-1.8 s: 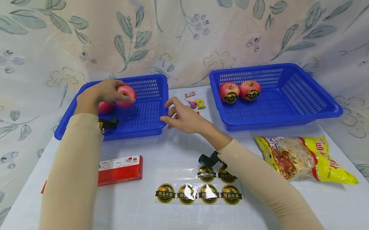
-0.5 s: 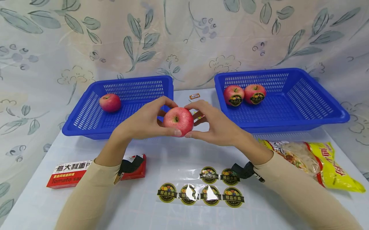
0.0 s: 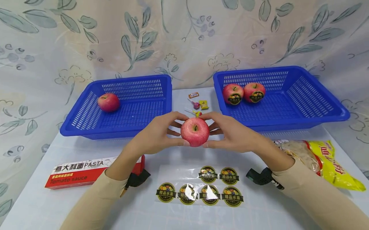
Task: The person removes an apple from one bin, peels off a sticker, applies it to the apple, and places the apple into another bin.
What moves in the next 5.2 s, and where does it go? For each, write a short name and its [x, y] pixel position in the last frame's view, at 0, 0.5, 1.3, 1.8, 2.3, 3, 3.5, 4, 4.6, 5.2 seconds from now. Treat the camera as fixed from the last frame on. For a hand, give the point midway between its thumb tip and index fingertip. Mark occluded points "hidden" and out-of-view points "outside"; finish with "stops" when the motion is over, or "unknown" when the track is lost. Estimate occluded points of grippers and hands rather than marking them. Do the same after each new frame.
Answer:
round black and gold sticker: [208, 174] [208, 174] [208, 174] [208, 174] [207, 171] [202, 158] [200, 147] [200, 145] stops
clear plastic sticker sheet: [199, 187] [199, 187] [199, 187] [199, 187] [200, 184] [191, 188] stops
left hand: [191, 133] [193, 137] [196, 165] [196, 173] [194, 172] [197, 156] [194, 146] [194, 143] [196, 136] [195, 140]
right hand: [201, 133] [203, 137] [211, 139] [214, 155] [210, 167] [207, 154] [205, 143] [204, 138] [202, 136] [200, 137]

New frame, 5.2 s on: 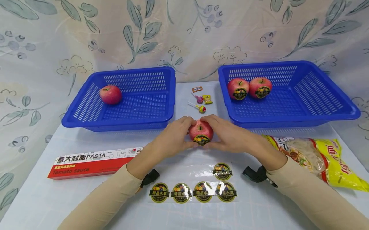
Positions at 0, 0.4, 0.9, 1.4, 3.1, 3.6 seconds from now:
red apple: [201, 132] [201, 132] [217, 135] [247, 113] hidden [282, 87]
round black and gold sticker: [201, 140] [201, 140] [218, 144] [251, 121] hidden [285, 92]
left hand: [198, 136] [198, 135] [203, 126] [232, 112] [236, 115] unknown
right hand: [203, 133] [203, 134] [220, 136] [249, 113] unknown

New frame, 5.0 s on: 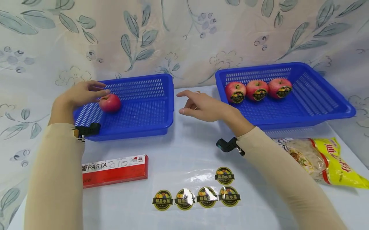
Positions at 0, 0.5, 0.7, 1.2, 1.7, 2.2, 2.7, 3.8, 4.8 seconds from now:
red apple: [110, 103] [110, 103] [111, 104] [114, 102] [125, 93] [151, 104] [180, 117] [198, 138] [199, 137]
left hand: [107, 89] [109, 97] [112, 99] [113, 96] [127, 88] [151, 103] [179, 117] [197, 139] [214, 177]
right hand: [179, 105] [168, 108] [168, 109] [168, 109] [169, 108] [175, 105] [190, 118] [207, 137] [228, 164]

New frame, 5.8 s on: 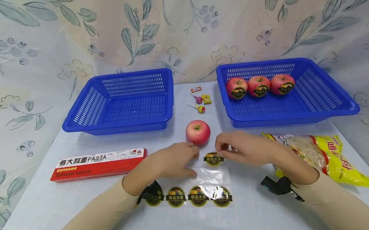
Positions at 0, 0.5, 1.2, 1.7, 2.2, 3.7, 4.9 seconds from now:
red apple: [198, 133] [198, 133] [198, 131] [198, 132] [197, 132] [235, 112] hidden
round black and gold sticker: [213, 159] [201, 145] [199, 141] [198, 141] [197, 139] [240, 121] hidden
left hand: [199, 167] [196, 143] [192, 136] [195, 132] [195, 135] [215, 122] unknown
right hand: [222, 156] [208, 142] [203, 135] [201, 132] [200, 134] [237, 113] unknown

